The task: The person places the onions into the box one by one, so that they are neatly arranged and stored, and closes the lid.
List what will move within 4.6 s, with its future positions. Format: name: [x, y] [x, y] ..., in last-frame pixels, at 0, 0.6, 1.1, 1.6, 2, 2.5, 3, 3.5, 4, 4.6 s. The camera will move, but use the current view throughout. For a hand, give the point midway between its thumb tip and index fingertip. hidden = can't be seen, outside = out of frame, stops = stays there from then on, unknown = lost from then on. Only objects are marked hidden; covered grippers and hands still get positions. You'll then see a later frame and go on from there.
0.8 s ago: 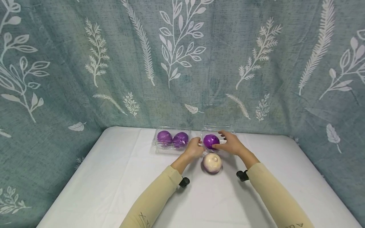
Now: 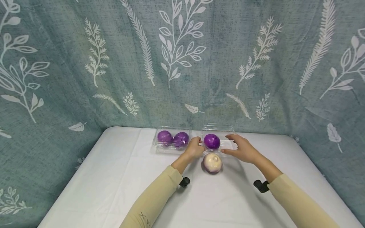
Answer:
cream-colored onion: [212, 163] [212, 163] [212, 163] [212, 163] [213, 163] [213, 163] [220, 161] [229, 150] [230, 144] [228, 140]
right hand: [226, 142] [230, 151] [228, 157] [220, 158] [217, 158] [216, 159] [223, 157] [232, 147] [232, 141] [231, 137]

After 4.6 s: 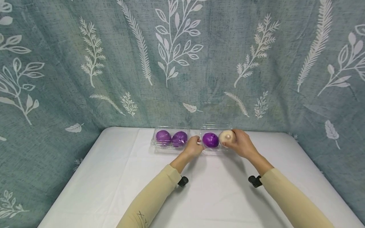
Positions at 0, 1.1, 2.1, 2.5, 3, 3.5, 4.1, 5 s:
right hand: [230, 136] [228, 140] [236, 125] [237, 117] [237, 114] [241, 115] [244, 119] [243, 132]

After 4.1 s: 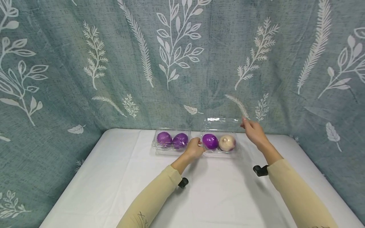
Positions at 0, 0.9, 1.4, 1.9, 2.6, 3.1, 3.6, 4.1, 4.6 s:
right hand: [244, 121] [244, 134] [243, 140] [243, 143] [243, 145] [241, 146] [242, 146] [242, 146] [245, 147]

